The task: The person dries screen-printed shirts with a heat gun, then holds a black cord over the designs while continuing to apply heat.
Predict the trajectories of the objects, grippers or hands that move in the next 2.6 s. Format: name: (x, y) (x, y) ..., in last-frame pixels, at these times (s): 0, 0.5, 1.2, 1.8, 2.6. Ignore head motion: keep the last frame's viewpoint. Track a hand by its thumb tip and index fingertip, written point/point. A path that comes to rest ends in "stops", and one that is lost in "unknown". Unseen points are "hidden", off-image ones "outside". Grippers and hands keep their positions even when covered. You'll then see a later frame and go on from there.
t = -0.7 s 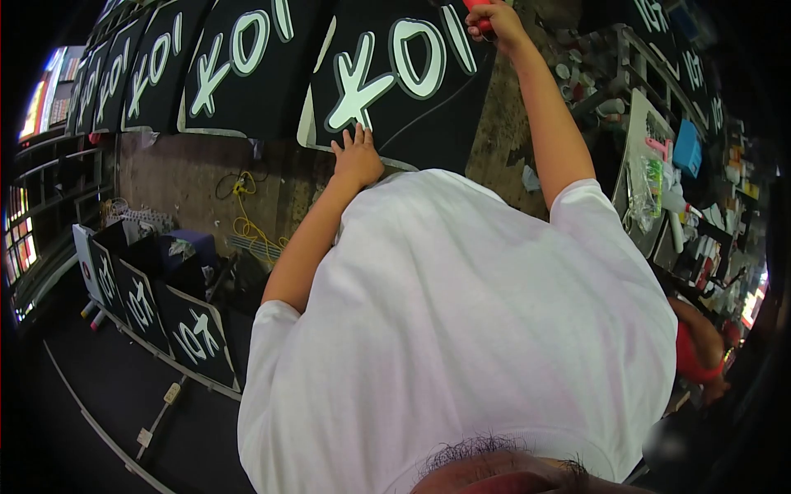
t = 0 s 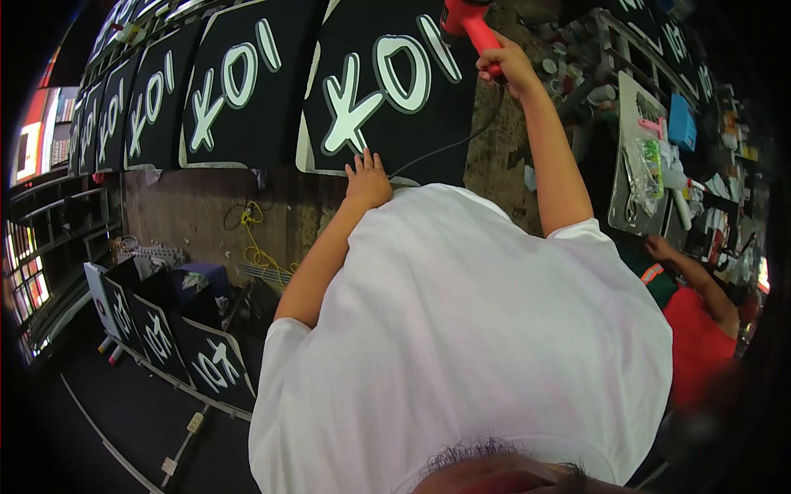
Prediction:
red heat gun: (472, 25) (487, 59) outside outside (511, 190)
black power cord: (450, 147) (450, 147) (450, 147) (384, 135) (479, 330)
left hand: (383, 177)/(373, 149) (381, 179)/(374, 150) (385, 185)/(377, 151) (371, 201)/(378, 186) (414, 254)/(408, 245)
right hand: (480, 56)/(473, 28) (501, 101)/(489, 67) (451, 28)/outside (364, 43)/(311, 16) (490, 295)/(478, 234)

